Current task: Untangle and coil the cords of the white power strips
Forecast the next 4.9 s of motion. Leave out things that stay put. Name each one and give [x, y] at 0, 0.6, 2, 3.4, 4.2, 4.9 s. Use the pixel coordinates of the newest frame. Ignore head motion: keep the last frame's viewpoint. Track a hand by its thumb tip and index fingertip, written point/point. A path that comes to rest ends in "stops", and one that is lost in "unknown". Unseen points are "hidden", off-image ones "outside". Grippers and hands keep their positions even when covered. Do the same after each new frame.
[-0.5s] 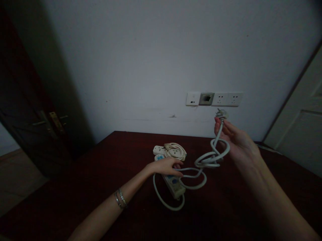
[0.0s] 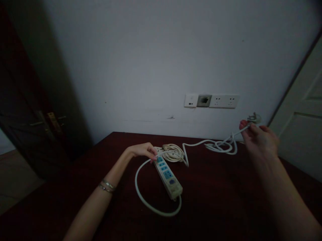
left hand: [157, 161]/[156, 161] [155, 159]/[153, 160] [173, 174]/[166, 171] [155, 157]/[157, 157] [154, 160]/[157, 159] [160, 158]/[154, 160]
right hand: [250, 129]/[264, 126] [228, 127]/[236, 122] [186, 136]/[193, 132] [174, 153]/[169, 148] [178, 171]/[177, 170] [164, 188]/[167, 180]

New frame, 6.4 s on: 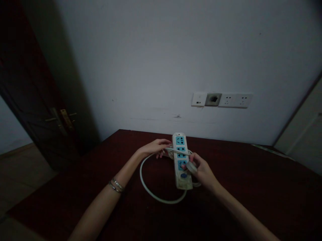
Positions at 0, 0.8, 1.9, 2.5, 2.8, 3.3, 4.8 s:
white power strip with blue sockets and grey cord: [182, 161] [196, 150] [184, 176] [181, 177] [181, 177] [175, 182] [175, 154]
left hand: [169, 147]/[172, 146] [163, 144]/[158, 146] [167, 157]/[169, 151] [165, 152]/[168, 143] [173, 152]/[174, 147] [179, 149]/[179, 150] [178, 149]/[177, 144]
right hand: [181, 166]/[192, 163] [196, 151]/[201, 148] [185, 173]/[186, 165] [187, 175]/[187, 163] [179, 169]/[175, 155] [173, 143]/[170, 153] [199, 135]/[200, 135]

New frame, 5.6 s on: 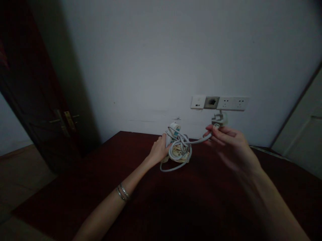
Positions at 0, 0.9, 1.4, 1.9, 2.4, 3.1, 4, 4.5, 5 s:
white power strip with blue sockets and grey cord: [171, 139] [171, 140] [173, 145] [177, 146] [176, 147] [169, 147] [176, 158] [171, 151] [175, 156]
left hand: [172, 143]/[168, 141] [172, 141]/[169, 137] [177, 147]/[173, 141] [179, 149]/[176, 147] [179, 147]/[176, 141] [175, 139]/[170, 136] [186, 153]/[181, 146] [179, 146]/[173, 138] [181, 155]/[180, 145]
right hand: [211, 128]/[210, 130] [205, 127]/[203, 128] [189, 140]/[190, 146] [200, 133]/[196, 129] [218, 125]/[215, 124] [217, 126]/[213, 125] [234, 123]/[225, 118] [227, 127]/[218, 122] [295, 117]/[296, 110]

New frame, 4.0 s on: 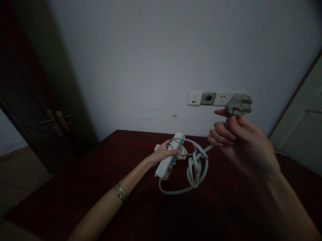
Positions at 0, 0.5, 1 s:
white power strip with blue sockets and grey cord: [170, 156] [165, 149] [169, 154]
left hand: [180, 151]/[177, 143] [175, 144]/[168, 136] [176, 153]/[176, 143]
right hand: [227, 118]/[218, 113] [219, 123]/[210, 118] [289, 111]/[290, 104]

